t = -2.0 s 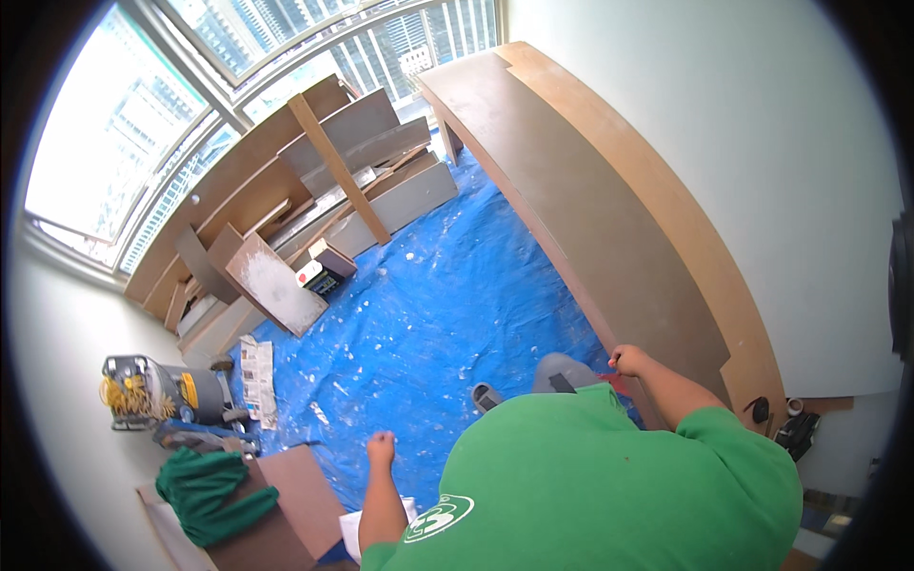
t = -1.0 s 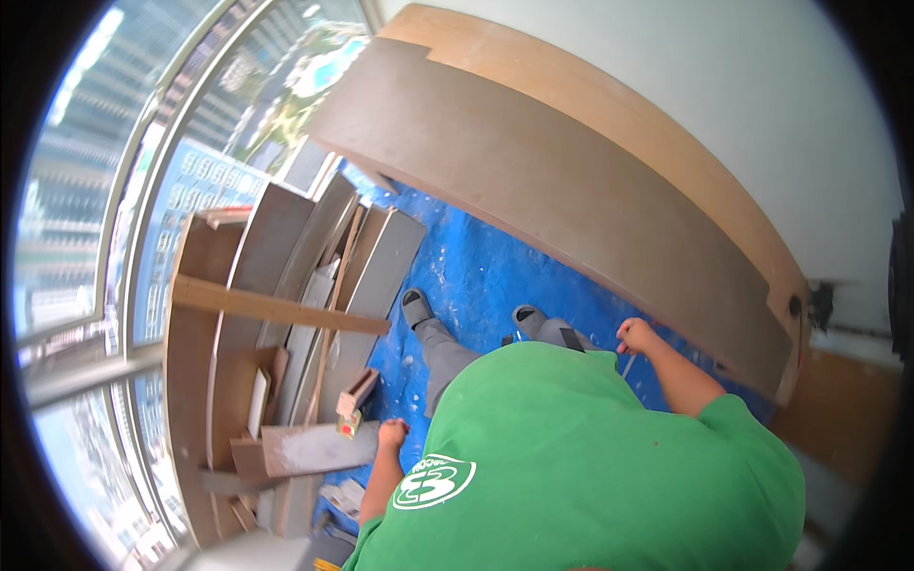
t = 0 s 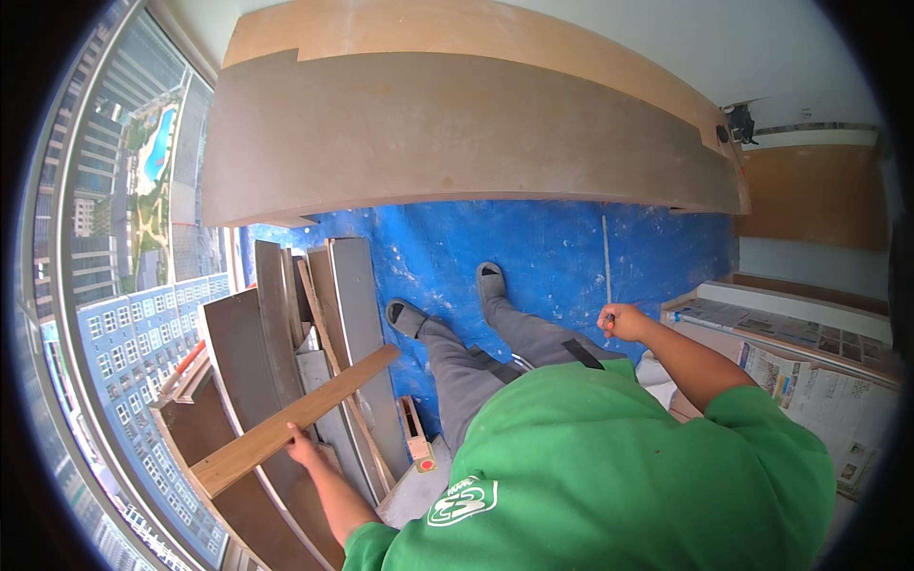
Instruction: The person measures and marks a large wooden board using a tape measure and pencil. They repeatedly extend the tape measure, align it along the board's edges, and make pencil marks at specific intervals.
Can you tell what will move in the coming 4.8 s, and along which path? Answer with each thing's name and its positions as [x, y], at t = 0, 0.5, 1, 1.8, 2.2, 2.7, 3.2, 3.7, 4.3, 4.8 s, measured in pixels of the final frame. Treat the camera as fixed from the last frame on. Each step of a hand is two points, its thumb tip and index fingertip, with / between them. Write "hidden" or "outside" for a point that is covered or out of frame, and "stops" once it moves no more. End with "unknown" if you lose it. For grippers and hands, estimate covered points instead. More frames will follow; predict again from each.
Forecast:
long light wooden plank: [303, 414] [352, 317] [491, 165] [490, 162] [496, 162] [498, 162] [512, 159] [523, 163] [508, 167] [497, 169]
black pencil with yellow end: [610, 323] [552, 304] [577, 292] [524, 295] [525, 296] [525, 294] [555, 298] [576, 313] [538, 337] [509, 336]
left hand: [293, 418]/[295, 422] [353, 330]/[350, 327] [448, 89]/[450, 103] [482, 100]/[450, 106] [481, 111]/[467, 85] [477, 113]/[471, 88] [501, 164]/[500, 168] [530, 176]/[526, 187] [504, 177]/[486, 189] [492, 114]/[474, 80]
right hand: [600, 321]/[603, 326] [537, 300]/[536, 294] [560, 281]/[555, 288] [514, 274]/[510, 290] [515, 274]/[511, 292] [516, 272]/[511, 291] [538, 274]/[527, 292] [561, 293]/[540, 306] [528, 321]/[523, 330] [506, 316]/[496, 325]

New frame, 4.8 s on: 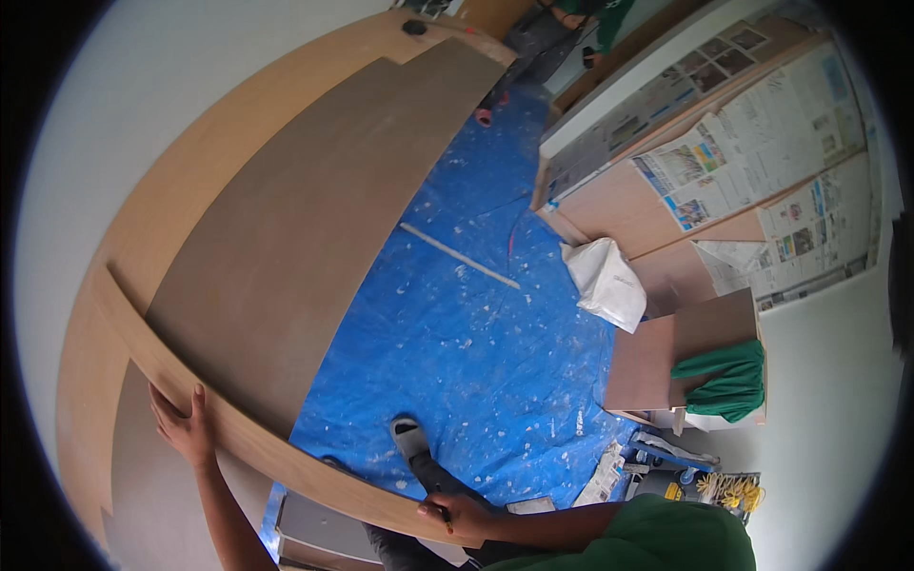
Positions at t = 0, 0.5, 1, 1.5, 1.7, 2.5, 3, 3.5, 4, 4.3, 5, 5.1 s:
black pencil with yellow end: [444, 515] [451, 509] [457, 502] [455, 500] [455, 499] [454, 497] stops
left hand: [195, 388]/[153, 380] [214, 374]/[163, 365] [215, 382]/[156, 383] stops
right hand: [421, 511]/[425, 515] [428, 509]/[431, 515] [433, 503]/[439, 504] [430, 501]/[437, 503] [430, 500]/[438, 501] [429, 499]/[439, 502] [434, 498]/[441, 499] stops

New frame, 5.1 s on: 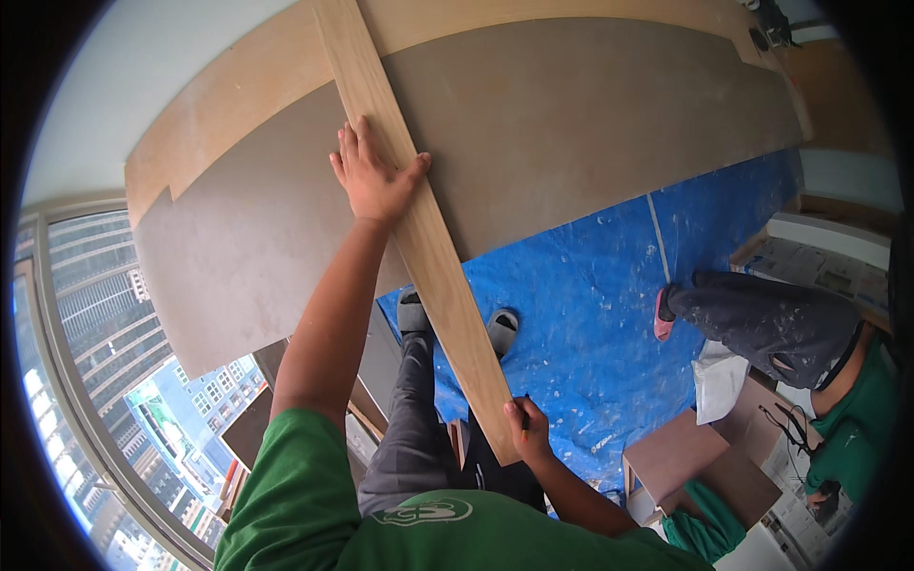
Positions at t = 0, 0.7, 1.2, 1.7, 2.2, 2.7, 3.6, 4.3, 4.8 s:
black pencil with yellow end: [524, 414] [526, 415] [527, 415] [562, 396] [525, 318] [500, 306] [489, 279] [482, 265] [501, 300]
right hand: [507, 405]/[507, 407] [509, 405]/[508, 409] [510, 403]/[510, 409] [556, 380]/[552, 365] [513, 319]/[516, 303] [494, 315]/[498, 299] [484, 285]/[486, 271] [476, 265]/[478, 253] [495, 302]/[496, 290]

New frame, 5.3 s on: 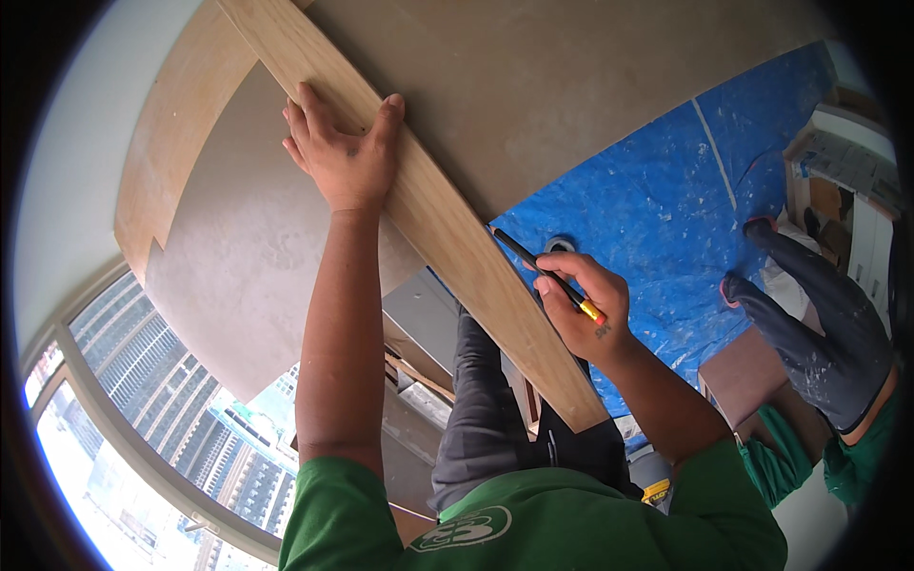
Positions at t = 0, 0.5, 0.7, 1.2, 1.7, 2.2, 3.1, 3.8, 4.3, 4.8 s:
long light wooden plank: [417, 196] [421, 195] [420, 196] [425, 195] [426, 198] [427, 202] [406, 258] [232, 289] [272, 25] outside
black pencil with yellow end: [547, 274] [509, 218] [490, 193] [496, 194] [566, 291] hidden hidden hidden hidden hidden
right hand: [542, 281]/[544, 263] [503, 225]/[504, 207] [482, 199]/[483, 182] [486, 197]/[485, 181] [559, 291]/[558, 279] [573, 348]/[565, 351] [535, 385]/[527, 386] [670, 369]/[670, 376] [677, 346]/[672, 354] [684, 379]/[680, 384]

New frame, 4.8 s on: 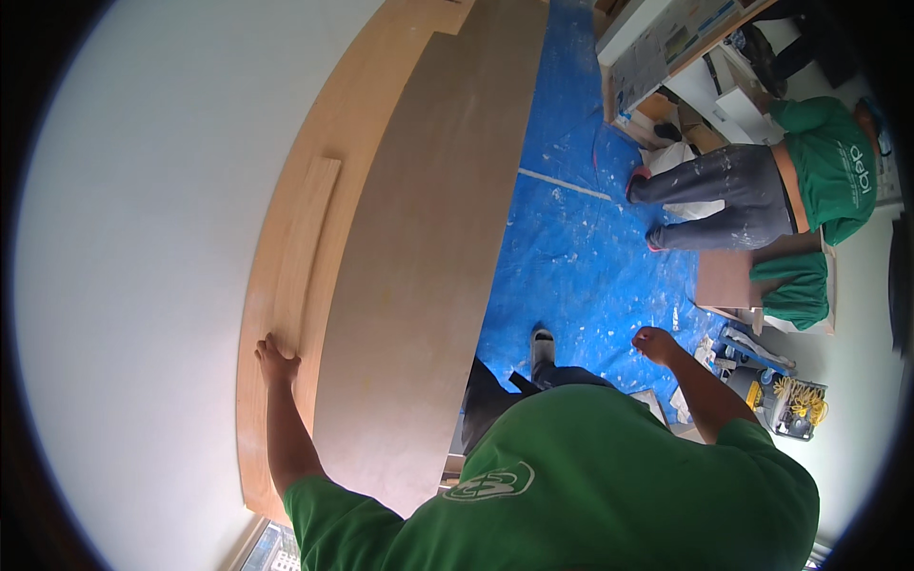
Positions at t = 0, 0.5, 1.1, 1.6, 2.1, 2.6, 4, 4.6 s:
long light wooden plank: [297, 285] [269, 325] stops
black pencil with yellow end: hidden hidden hidden hidden [599, 14] outside hidden [474, 241]
black tape measure: outside outside outside outside outside outside [580, 92] [538, 221]
left hand: [295, 360]/[267, 335] [370, 318]/[371, 306] [678, 179]/[669, 181] outside outside [590, 73]/[586, 83] [566, 119]/[566, 126] [530, 245]/[534, 247]
right hand: [631, 343]/[635, 346] [637, 333]/[638, 340] [660, 239]/[661, 247] [682, 119]/[676, 128] [595, 14]/[597, 20] [449, 2]/outside [532, 73]/[541, 105] [527, 206]/[498, 237]

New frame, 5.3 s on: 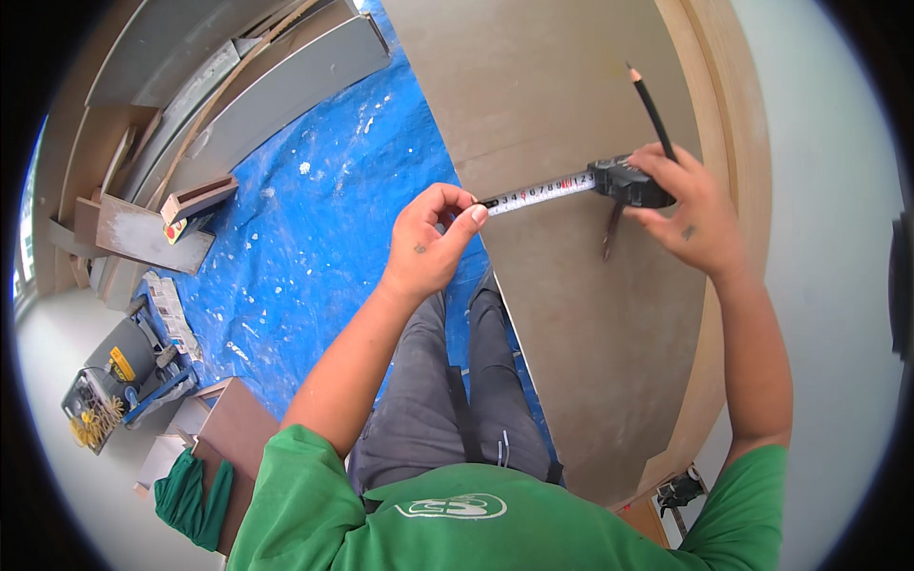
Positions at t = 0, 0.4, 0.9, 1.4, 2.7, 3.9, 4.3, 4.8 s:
black pencil with yellow end: [654, 117] [644, 96] [679, 139] [668, 132] [592, 83] [685, 76] [693, 90] hidden
black tape measure: [633, 181] [626, 162] [644, 211] [627, 203] [577, 152] [674, 128] [674, 122] [671, 121]
left hand: [478, 214]/[470, 209] [468, 217]/[460, 214] [512, 253]/[503, 251] [504, 242]/[493, 239] [453, 180]/[449, 185] [442, 185]/[483, 162] [459, 171]/[514, 164] [484, 154]/[567, 142]
right hand: [639, 210]/[640, 166] [640, 193]/[637, 149] [659, 241]/[656, 191] [647, 237]/[645, 186] [600, 178]/[593, 138] [676, 149]/[673, 110] [672, 150]/[672, 108] [665, 145]/[676, 93]

